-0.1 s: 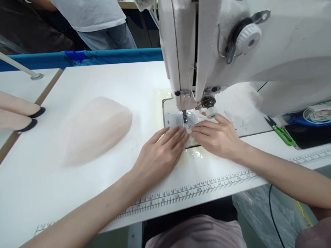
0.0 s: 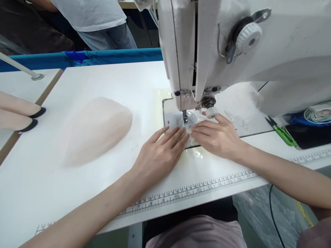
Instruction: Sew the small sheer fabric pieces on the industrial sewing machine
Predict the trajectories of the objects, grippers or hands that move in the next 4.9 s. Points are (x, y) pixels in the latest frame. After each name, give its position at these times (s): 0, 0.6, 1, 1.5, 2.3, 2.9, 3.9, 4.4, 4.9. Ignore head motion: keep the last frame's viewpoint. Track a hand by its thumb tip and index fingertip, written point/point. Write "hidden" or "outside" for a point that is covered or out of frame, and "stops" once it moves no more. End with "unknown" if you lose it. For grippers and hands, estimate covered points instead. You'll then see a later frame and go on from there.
small sheer fabric piece: (188, 135) (188, 133) (184, 124) (189, 133) (187, 128) (187, 126) (186, 125) (184, 131) (188, 132)
left hand: (181, 147)/(190, 136) (183, 143)/(188, 130) (185, 121)/(188, 126) (184, 140)/(191, 133) (181, 137)/(191, 129) (180, 135)/(190, 127) (179, 129)/(187, 122) (178, 133)/(181, 129) (185, 139)/(188, 128)
right hand: (198, 132)/(194, 137) (197, 128)/(192, 133) (195, 117)/(193, 120) (197, 129)/(193, 135) (198, 126)/(192, 131) (198, 125)/(192, 129) (198, 122)/(192, 126) (198, 127)/(191, 133) (202, 128)/(193, 127)

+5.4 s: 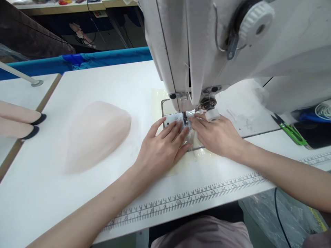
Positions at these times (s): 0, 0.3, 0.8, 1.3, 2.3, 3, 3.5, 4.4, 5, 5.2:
small sheer fabric piece: (189, 134) (189, 131) (186, 134) (187, 135) (187, 132) (187, 130) (186, 128) (186, 123) (187, 144) (186, 146)
left hand: (190, 143)/(189, 129) (189, 142)/(188, 128) (183, 151)/(186, 142) (183, 149)/(189, 138) (180, 146)/(191, 138) (185, 146)/(188, 133) (185, 144)/(186, 130) (182, 132)/(181, 116) (177, 145)/(174, 144) (173, 141)/(170, 144)
right hand: (203, 127)/(193, 126) (203, 127)/(193, 126) (193, 154)/(192, 139) (196, 141)/(196, 147) (197, 136)/(192, 139) (197, 133)/(191, 133) (199, 129)/(191, 131) (203, 124)/(194, 126) (192, 138)/(191, 131) (187, 150)/(189, 140)

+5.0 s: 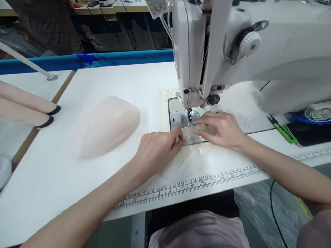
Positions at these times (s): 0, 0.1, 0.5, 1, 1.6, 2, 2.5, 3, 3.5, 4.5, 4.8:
small sheer fabric piece: (190, 136) (190, 138) (188, 141) (188, 140) (187, 137) (186, 138) (186, 139) (185, 141) (185, 143) stops
left hand: (181, 137)/(179, 137) (179, 132)/(177, 134) (177, 143)/(185, 131) (183, 136)/(185, 136) (184, 135)/(190, 131) (186, 136)/(192, 132) (185, 136)/(190, 133) (188, 137)/(187, 139) (189, 137)/(189, 136) (191, 139)/(190, 141) (189, 139)/(189, 141)
right hand: (196, 131)/(195, 125) (191, 141)/(193, 134) (190, 144)/(192, 145) (196, 131)/(198, 128) (196, 134)/(196, 133) (197, 135)/(193, 132) (198, 135)/(194, 135) (197, 136)/(194, 138) (198, 139)/(195, 142) (196, 142)/(194, 138) (197, 140)/(193, 139)

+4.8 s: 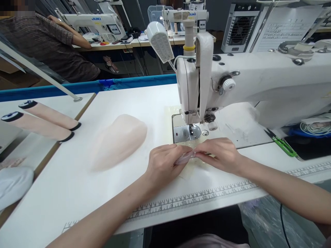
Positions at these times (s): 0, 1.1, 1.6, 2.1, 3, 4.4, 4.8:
small sheer fabric piece: (187, 157) (191, 145) (193, 145) (194, 144) (194, 141) (191, 147) (194, 146)
left hand: (190, 152)/(191, 154) (189, 147)/(189, 135) (193, 152)/(196, 143) (192, 147)/(195, 138) (192, 145)/(196, 136) (192, 148)/(190, 151) (189, 154)/(199, 147)
right hand: (197, 154)/(194, 152) (197, 139)/(196, 142) (200, 137)/(196, 137) (205, 140)/(198, 137) (204, 139)/(197, 135) (199, 141)/(197, 144) (201, 143)/(200, 150)

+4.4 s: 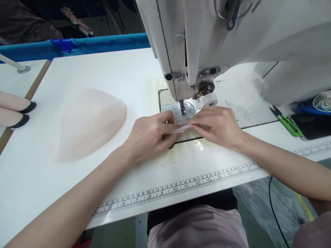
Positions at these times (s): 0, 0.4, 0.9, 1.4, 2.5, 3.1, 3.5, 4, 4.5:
small sheer fabric piece: (182, 130) (186, 129) (184, 120) (184, 120) (183, 117) (183, 117) (182, 119) (180, 121) (185, 119)
left hand: (182, 131)/(181, 134) (179, 138)/(191, 130) (179, 129)/(188, 122) (177, 134)/(187, 125) (177, 127)/(188, 120) (181, 130)/(184, 117) (175, 127)/(176, 121) (168, 121)/(182, 118) (174, 129)/(187, 119)
right hand: (192, 123)/(189, 126) (194, 125)/(193, 132) (192, 118)/(191, 124) (190, 126)/(188, 123) (189, 123)/(187, 117) (190, 121)/(187, 114) (201, 119)/(191, 128) (188, 132)/(186, 125) (191, 120)/(191, 111)

